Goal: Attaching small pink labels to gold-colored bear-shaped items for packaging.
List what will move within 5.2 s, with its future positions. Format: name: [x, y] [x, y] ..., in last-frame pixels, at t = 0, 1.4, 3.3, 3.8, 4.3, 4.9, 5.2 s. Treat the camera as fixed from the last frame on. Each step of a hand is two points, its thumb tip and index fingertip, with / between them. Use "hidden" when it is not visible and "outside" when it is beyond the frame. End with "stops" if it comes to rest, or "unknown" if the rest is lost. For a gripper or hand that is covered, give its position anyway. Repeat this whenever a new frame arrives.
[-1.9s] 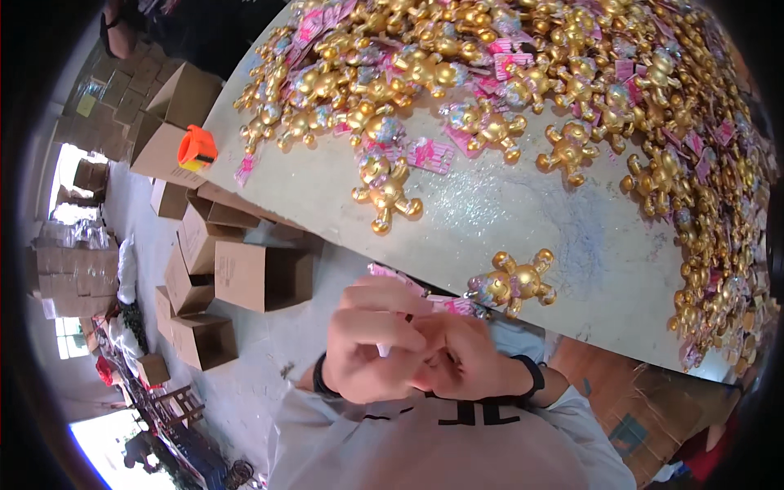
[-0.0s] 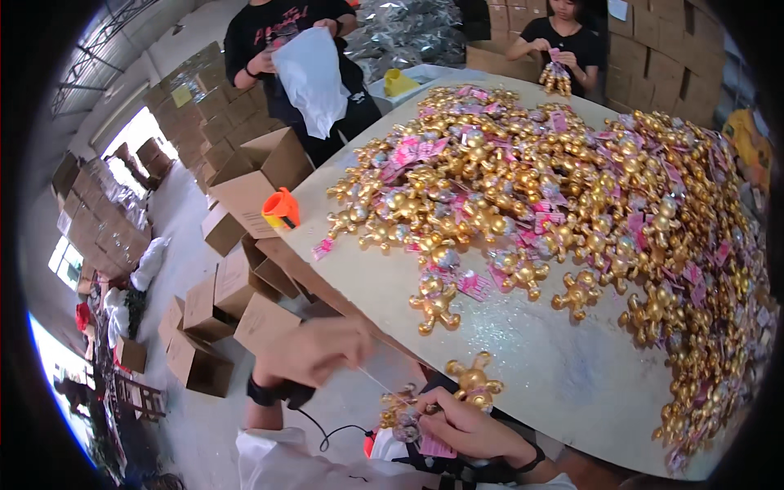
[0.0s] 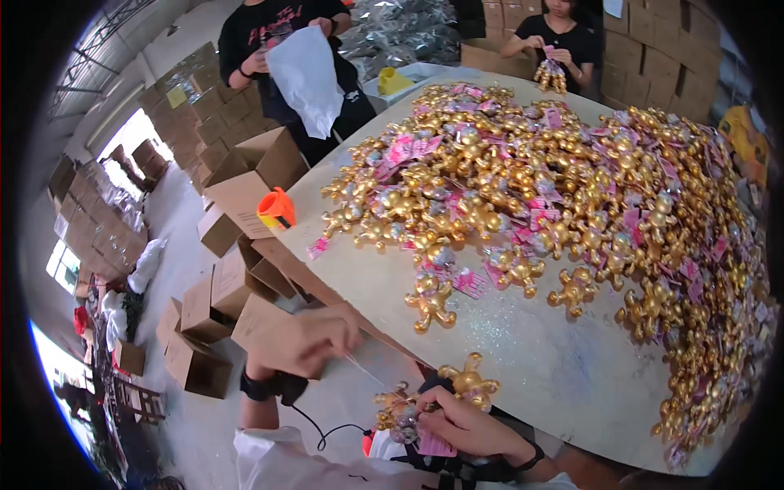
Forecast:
bunch of gold bears with pink tags: [436, 408] [384, 404] hidden hidden hidden hidden hidden
bunch of gold bears with pink tags: hidden hidden hidden hidden [690, 283] [560, 409] [453, 431]
left hand: [342, 351]/[335, 354] [217, 285]/[220, 261] unknown
right hand: [424, 420]/[420, 414] [479, 400]/[471, 392] [476, 400]/[472, 393] [644, 335]/[645, 327] [706, 285]/[711, 280] [531, 446]/[532, 426] [578, 410]/[581, 392]

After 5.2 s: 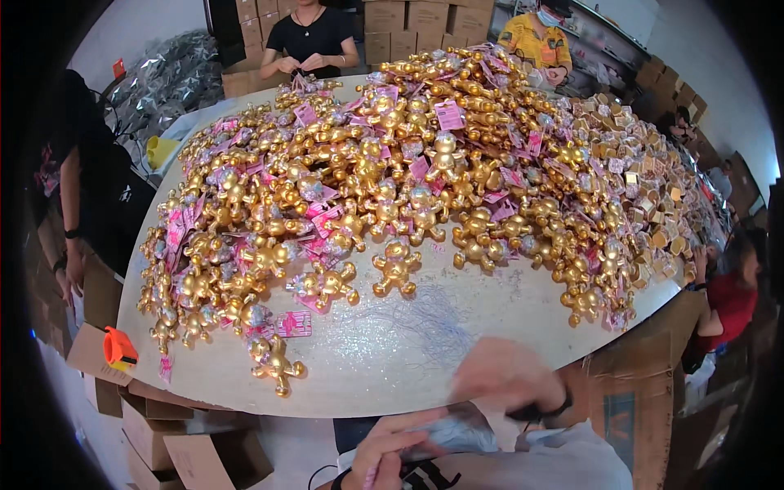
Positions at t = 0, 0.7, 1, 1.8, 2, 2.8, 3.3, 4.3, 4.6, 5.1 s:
bunch of gold bears with pink tags: [374, 472] [388, 463] [396, 461] [373, 439] [360, 425] [369, 445] [384, 422] [361, 417] [365, 408] [360, 383]
gold bear with pink tag: hidden hidden hidden hidden hidden [587, 187] [416, 385] hidden hidden hidden
gold bear with pink tag: hidden hidden hidden hidden hidden hidden hidden [313, 222] [318, 230] [412, 255]
left hand: [404, 451]/[431, 430] [416, 457]/[427, 458] [422, 463]/[432, 464] [415, 460]/[386, 412] [385, 444]/[370, 401] [412, 443]/[391, 428] [418, 449]/[401, 395] [349, 450]/[364, 380] [329, 415]/[362, 376] [379, 371]/[355, 335]
right hand: [474, 377]/[463, 363] [525, 173]/[527, 173] [503, 201]/[503, 194] [434, 455]/[397, 439] [441, 451]/[406, 439] [588, 160]/[591, 157] [417, 450]/[389, 424] [338, 213]/[342, 206] [365, 185]/[370, 171] [476, 141]/[501, 144]

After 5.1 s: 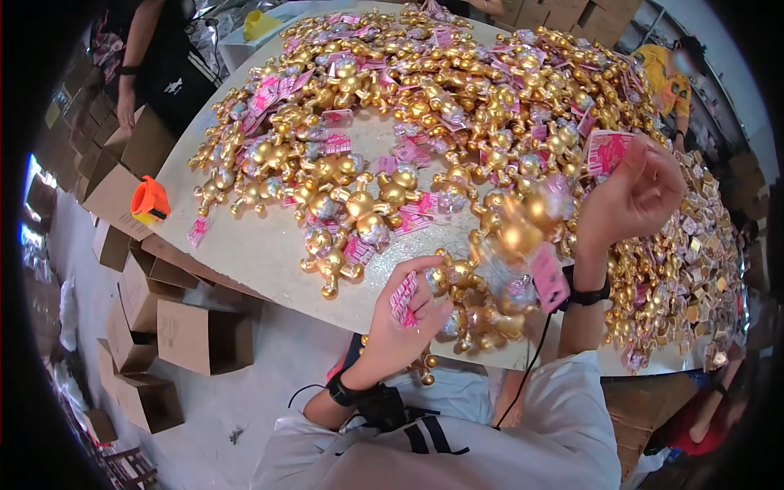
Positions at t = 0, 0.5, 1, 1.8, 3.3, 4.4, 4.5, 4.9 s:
bunch of gold bears with pink tags: [423, 312] [447, 321] [472, 361] [461, 358] [436, 367] [413, 361] [416, 358] [410, 342]
gold bear with pink tag: [539, 208] [607, 198] [563, 310] [484, 347] hidden hidden hidden hidden
gold bear with pink tag: hidden hidden [445, 283] [445, 283] [445, 283] [430, 267] [431, 266] [481, 295]
left hand: [448, 307]/[439, 262] [487, 325]/[474, 272] [502, 362]/[509, 330] [461, 329]/[476, 308] [473, 407]/[472, 385] [463, 393]/[461, 403] [456, 383]/[460, 399] [433, 343]/[443, 331]
right hand: [635, 142]/[654, 156] [707, 183]/[714, 194] [678, 239]/[696, 223] [569, 334]/[576, 315] [471, 398]/[471, 383] [439, 269]/[430, 229] [437, 261]/[428, 226] [478, 267]/[474, 257]

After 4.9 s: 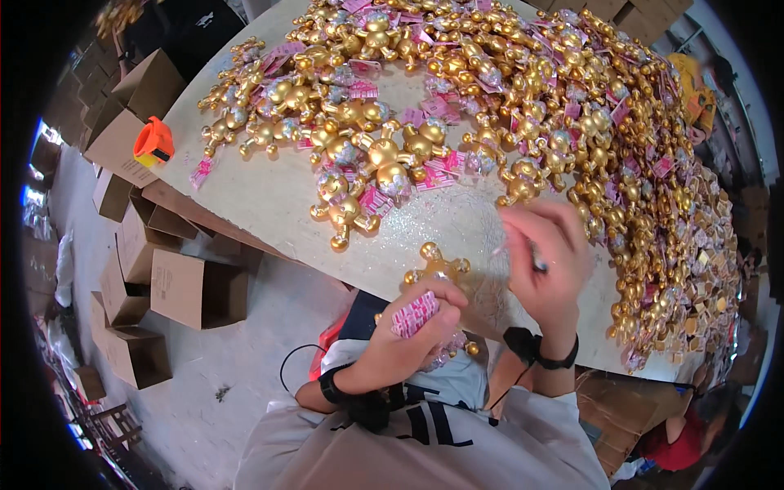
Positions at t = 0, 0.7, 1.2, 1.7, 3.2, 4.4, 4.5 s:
bunch of gold bears with pink tags: [426, 306] [423, 312] [425, 314] [427, 315] [395, 363] [396, 309] [397, 309]
thin white string: hidden hidden hidden hidden [492, 308] [443, 334] [445, 330]
left hand: [453, 310]/[462, 298] [472, 339]/[468, 328] [493, 365]/[484, 321] [479, 360]/[478, 319] [333, 365]/[357, 398] [387, 292]/[425, 322] [387, 291]/[424, 321]
right hand: [509, 231]/[509, 219] [478, 397]/[476, 349] [473, 369]/[469, 365] [476, 369]/[465, 358] [459, 340]/[465, 315] [443, 354]/[460, 334] [440, 350]/[458, 331]

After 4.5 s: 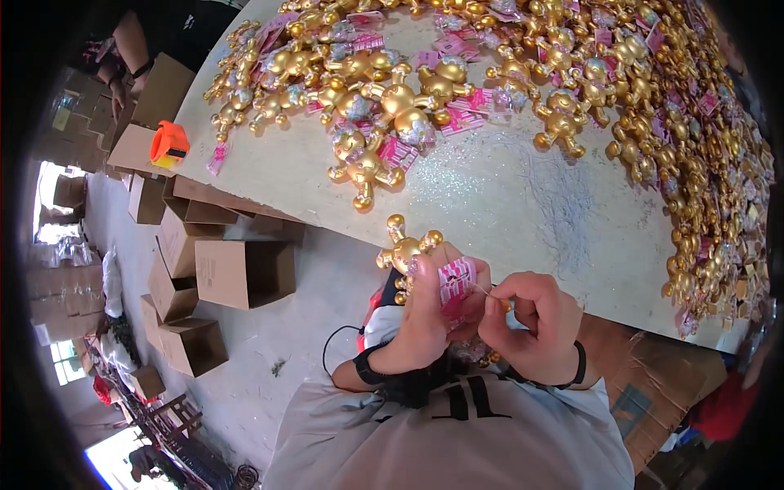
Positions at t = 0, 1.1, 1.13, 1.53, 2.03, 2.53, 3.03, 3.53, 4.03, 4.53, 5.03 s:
bunch of gold bears with pink tags: [426, 269] [424, 276] [423, 277] [432, 279] [434, 283] [434, 285] [427, 295] [450, 301] [463, 300] [520, 306] [429, 298]
thin white string: [483, 292] hidden hidden hidden hidden [574, 281] [544, 294] [551, 300] [560, 307] [568, 325] [465, 317]
left hand: [412, 250]/[460, 282] [483, 309]/[478, 293] [478, 308]/[478, 292] [480, 301]/[484, 312] [489, 304]/[497, 314] [445, 289]/[450, 304] [412, 289]/[417, 307] [445, 334]/[465, 318] [462, 360]/[471, 356] [563, 369]/[520, 369] [388, 406]/[398, 387]
right hand: [479, 315]/[497, 293] [479, 330]/[489, 312] [481, 330]/[492, 313] [491, 325]/[513, 312] [491, 334]/[519, 315] [620, 273]/[620, 269] [657, 257]/[647, 252] [604, 308]/[581, 295] [606, 283]/[601, 255] [593, 268]/[580, 272] [496, 330]/[485, 342]

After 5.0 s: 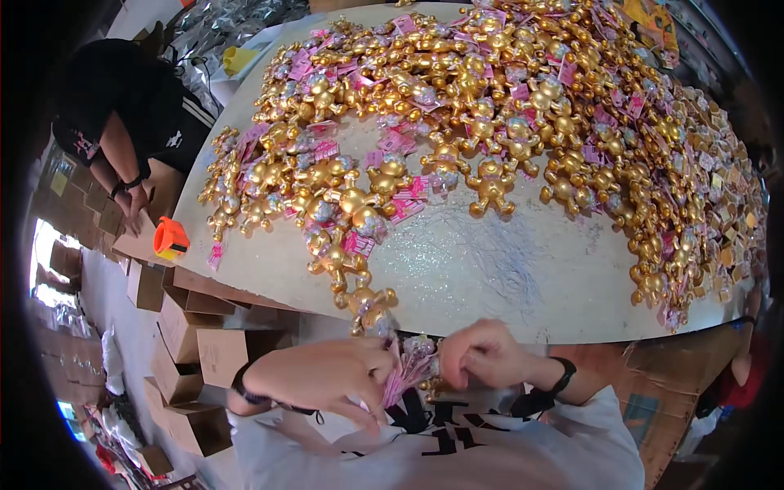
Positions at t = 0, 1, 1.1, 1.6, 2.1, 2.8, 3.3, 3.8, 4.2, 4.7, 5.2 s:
bunch of gold bears with pink tags: [394, 345] [440, 362] [444, 361] [481, 378] [294, 300] hidden hidden hidden hidden hidden hidden
thin white string: [426, 358] [365, 390] [374, 398] hidden hidden hidden hidden hidden hidden hidden hidden
gold bear with pink tag: hidden hidden hidden hidden hidden [695, 158] [695, 202] [651, 210] [645, 220] [621, 241] [594, 232]
left hand: [370, 433]/[378, 417] [293, 353]/[281, 364] [295, 383]/[281, 385] outside unknown
right hand: [458, 367]/[446, 376] [456, 422]/[436, 426] [463, 412]/[448, 419] [451, 467]/[448, 475] [639, 163]/[631, 148] [709, 142]/[703, 139] [728, 145]/[715, 134] [717, 165]/[696, 143] [707, 172]/[681, 152] [651, 204]/[631, 190] [616, 233]/[615, 211]

